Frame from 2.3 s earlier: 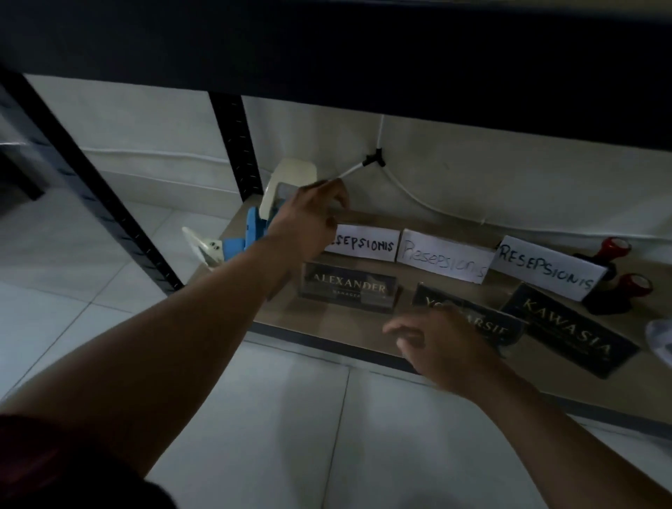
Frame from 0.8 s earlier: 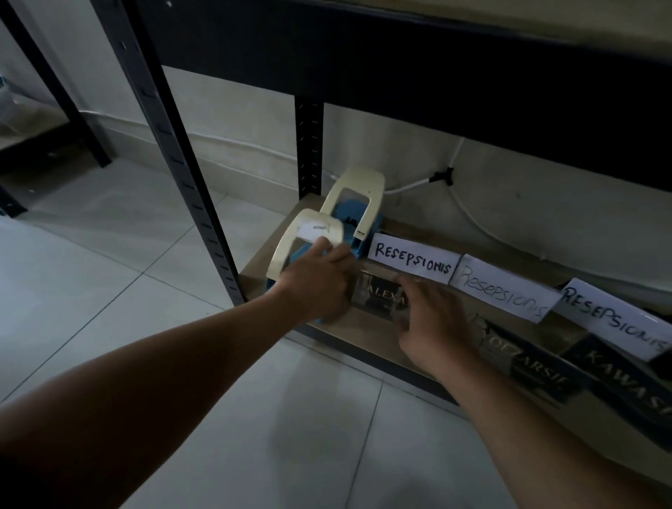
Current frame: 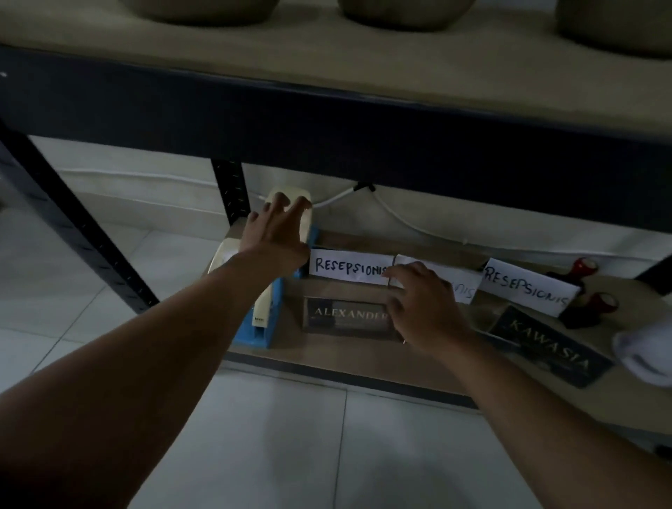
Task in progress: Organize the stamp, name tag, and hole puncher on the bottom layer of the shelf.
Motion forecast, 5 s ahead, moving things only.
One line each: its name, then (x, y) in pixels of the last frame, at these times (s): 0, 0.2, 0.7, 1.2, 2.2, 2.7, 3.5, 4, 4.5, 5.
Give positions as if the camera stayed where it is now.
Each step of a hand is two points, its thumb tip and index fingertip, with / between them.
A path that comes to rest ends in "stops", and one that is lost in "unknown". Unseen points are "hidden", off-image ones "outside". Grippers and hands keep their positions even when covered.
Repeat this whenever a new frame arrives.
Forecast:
blue and cream hole puncher with white sticker: (250, 302) (250, 302) (250, 302) (250, 302) (250, 302) (242, 298) (248, 283) (251, 286) (239, 279) (239, 279)
blue and cream hole puncher: (294, 226) (289, 227) (284, 231) (258, 221) (246, 220) (256, 221) (263, 217) stops
white paper sign with bold RESEPSIONIS lettering: (351, 268) (351, 268) (351, 268) (351, 268) (351, 268) (351, 268) (351, 268) (351, 268) (350, 271) (335, 248)
left hand: (301, 249)/(307, 205) (286, 228)/(287, 190) (263, 233)/(260, 238) (245, 232)/(237, 238) (217, 213)/(215, 231) (225, 224)/(237, 227) (281, 331)/(206, 259) (282, 329)/(208, 261) (328, 273)/(326, 237) (283, 217)/(302, 187)
right hand: (391, 294)/(382, 271) (385, 281)/(379, 264) (312, 237)/(323, 238) (274, 238)/(281, 239) (293, 244)/(290, 232) (274, 239)/(283, 241) (324, 259)/(321, 253) (333, 277)/(336, 272) (382, 266)/(362, 254) (355, 243)/(347, 226)

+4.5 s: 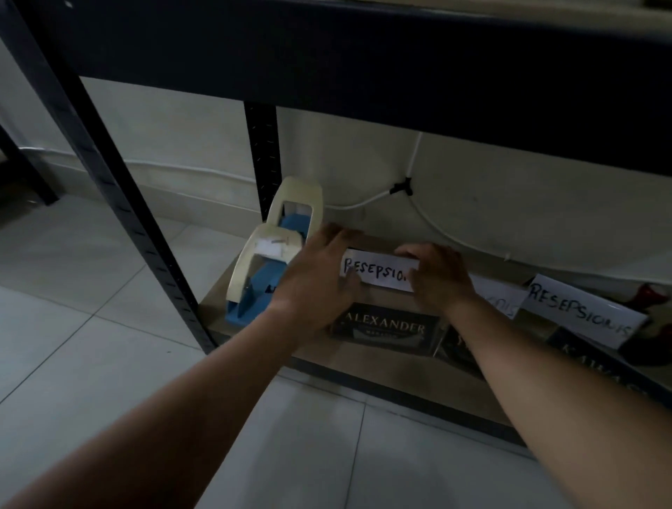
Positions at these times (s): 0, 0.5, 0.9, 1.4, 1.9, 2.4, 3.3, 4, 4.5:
white paper sign with bold RESEPSIONIS lettering: (380, 272) (367, 246) (368, 243) (376, 244) (390, 243) stops
white paper sign with thin Resepsionis lettering: (494, 294) (494, 294) (494, 294) (494, 294) (494, 294) (494, 294) (465, 282) (469, 275) (481, 277)
white paper sign with RESEPSIONIS in capitals: (583, 312) (583, 312) (583, 312) (583, 312) (583, 312) (583, 312) (583, 312) (583, 312) (556, 306)
dark ALEXANDER name plate: (385, 327) (385, 327) (385, 327) (385, 327) (369, 307) (373, 273) (372, 269) (427, 270) (427, 270)
left hand: (357, 267)/(359, 230) (316, 209)/(337, 181) (351, 227)/(358, 217) (364, 232)/(370, 219) (352, 297)/(364, 284) (353, 254)/(361, 252) (352, 250)/(361, 247) (474, 330)/(483, 316) (471, 266)/(472, 254)
right hand: (414, 271)/(394, 257) (387, 246)/(380, 228) (393, 239)/(385, 223) (432, 260)/(433, 244) (481, 297)/(478, 286) (468, 307)/(474, 305) (481, 271)/(475, 260) (487, 268)/(481, 247) (582, 298)/(570, 274)

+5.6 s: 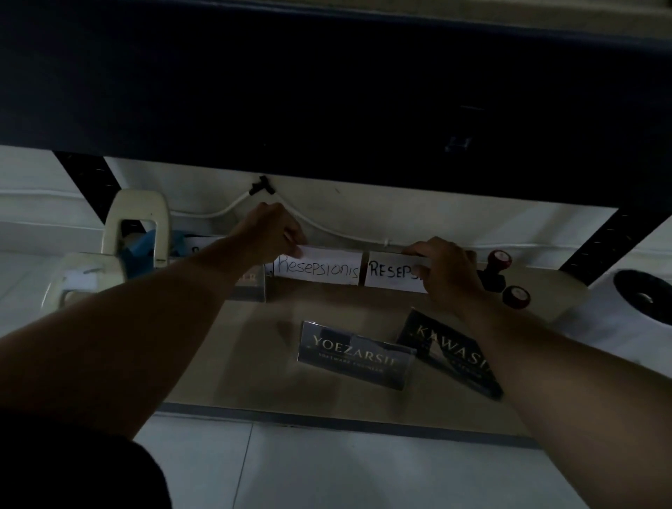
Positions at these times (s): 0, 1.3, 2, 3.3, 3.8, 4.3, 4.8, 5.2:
dark YOEZARSIE name plate: (355, 355) (355, 355) (355, 355) (318, 293) (314, 290) (311, 289) (311, 288) (318, 290)
dark KAWASIA name plate: (452, 352) (452, 352) (452, 352) (411, 300) (406, 295) stops
left hand: (299, 253)/(300, 239) (296, 252)/(293, 241) (359, 305)/(349, 287) (304, 288)/(310, 272) (296, 278)/(305, 269) (295, 280)/(298, 268) (294, 279)/(297, 268) (368, 281)/(367, 268)
right hand: (420, 264)/(409, 251) (410, 259)/(396, 247) (400, 295)/(396, 280) (408, 306)/(395, 277) (400, 295)/(389, 268) (399, 295)/(384, 266) (398, 290)/(384, 262) (460, 312)/(450, 295)

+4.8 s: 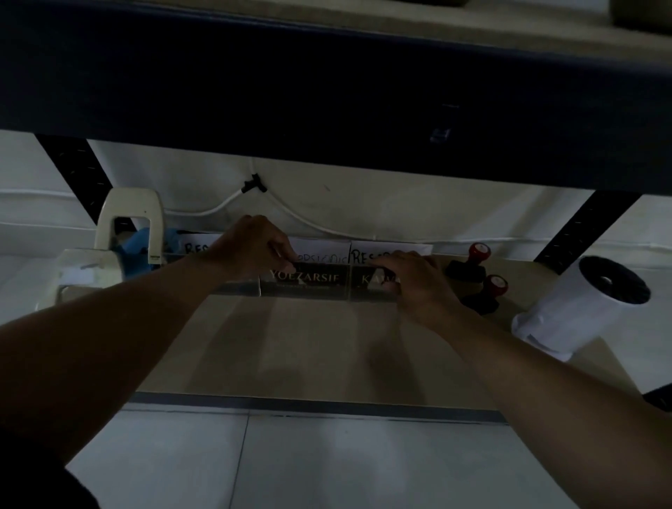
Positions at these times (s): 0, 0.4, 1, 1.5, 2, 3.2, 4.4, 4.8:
red-handled stamp: (470, 262) (470, 262) (470, 262) (472, 257) (454, 257) stops
red-handled stamp: (487, 294) (487, 294) (487, 294) (487, 294) (487, 294) (459, 277) stops
left hand: (288, 273)/(290, 262) (359, 273)/(357, 261) (463, 262)/(475, 239) (473, 260)/(483, 243) (457, 263)/(465, 243) (408, 349)/(408, 322) (410, 350)/(408, 325) (450, 361)/(443, 334)
right hand: (386, 282)/(373, 256) (444, 300)/(435, 284) (477, 359)/(469, 345) (477, 337)/(503, 297) (483, 337)/(498, 304) (459, 293)/(466, 279) (476, 341)/(480, 324) (527, 340)/(585, 324)

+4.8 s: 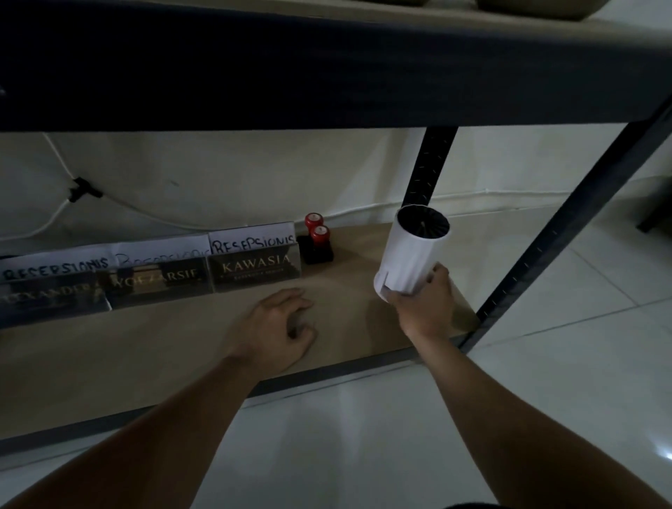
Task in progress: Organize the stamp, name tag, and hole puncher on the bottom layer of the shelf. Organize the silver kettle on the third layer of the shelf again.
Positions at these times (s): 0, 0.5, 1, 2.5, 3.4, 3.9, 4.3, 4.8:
white cylindrical device with black top: (411, 253) (379, 224) (362, 213) (368, 235) stops
left hand: (311, 326)/(311, 303) (307, 326)/(310, 303) (308, 323)/(312, 302) outside outside outside outside outside
right hand: (383, 290)/(428, 265) (348, 258)/(389, 243) (338, 251)/(370, 235) (467, 48)/(460, 14) outside outside outside outside

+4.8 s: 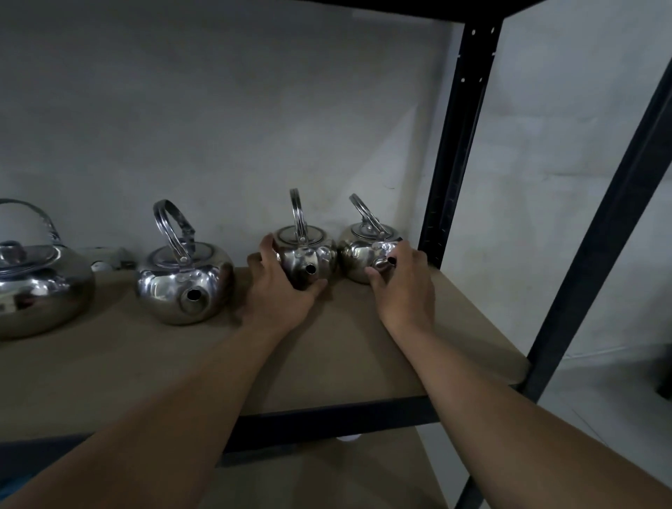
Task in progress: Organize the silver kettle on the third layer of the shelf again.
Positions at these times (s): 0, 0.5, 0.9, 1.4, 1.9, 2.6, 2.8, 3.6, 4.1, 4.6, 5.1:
small silver kettle: (370, 252) (363, 248) (361, 248) (356, 248) (359, 249) stops
small silver kettle: (185, 283) (185, 283) (185, 283) (185, 283) (185, 283) (185, 283) (196, 277) (219, 253) (223, 253) (224, 253) (187, 258)
left hand: (327, 282)/(273, 235) (323, 274)/(268, 231) (321, 291)/(253, 236) (321, 290)/(261, 237) (320, 289)/(255, 238) (188, 323)/(120, 287) (221, 314)/(161, 253) (230, 290)/(180, 220) (219, 215)/(195, 180) (225, 214)/(212, 189) (158, 269)/(139, 256)
right hand: (371, 268)/(391, 255) (359, 264)/(382, 253) (356, 237)/(384, 229) (365, 206)/(371, 230) (371, 205)/(379, 224) (285, 316)/(289, 304) (272, 317)/(284, 308) (272, 319)/(284, 309) (272, 318)/(282, 311) (272, 319)/(282, 313) (267, 322)/(274, 312)

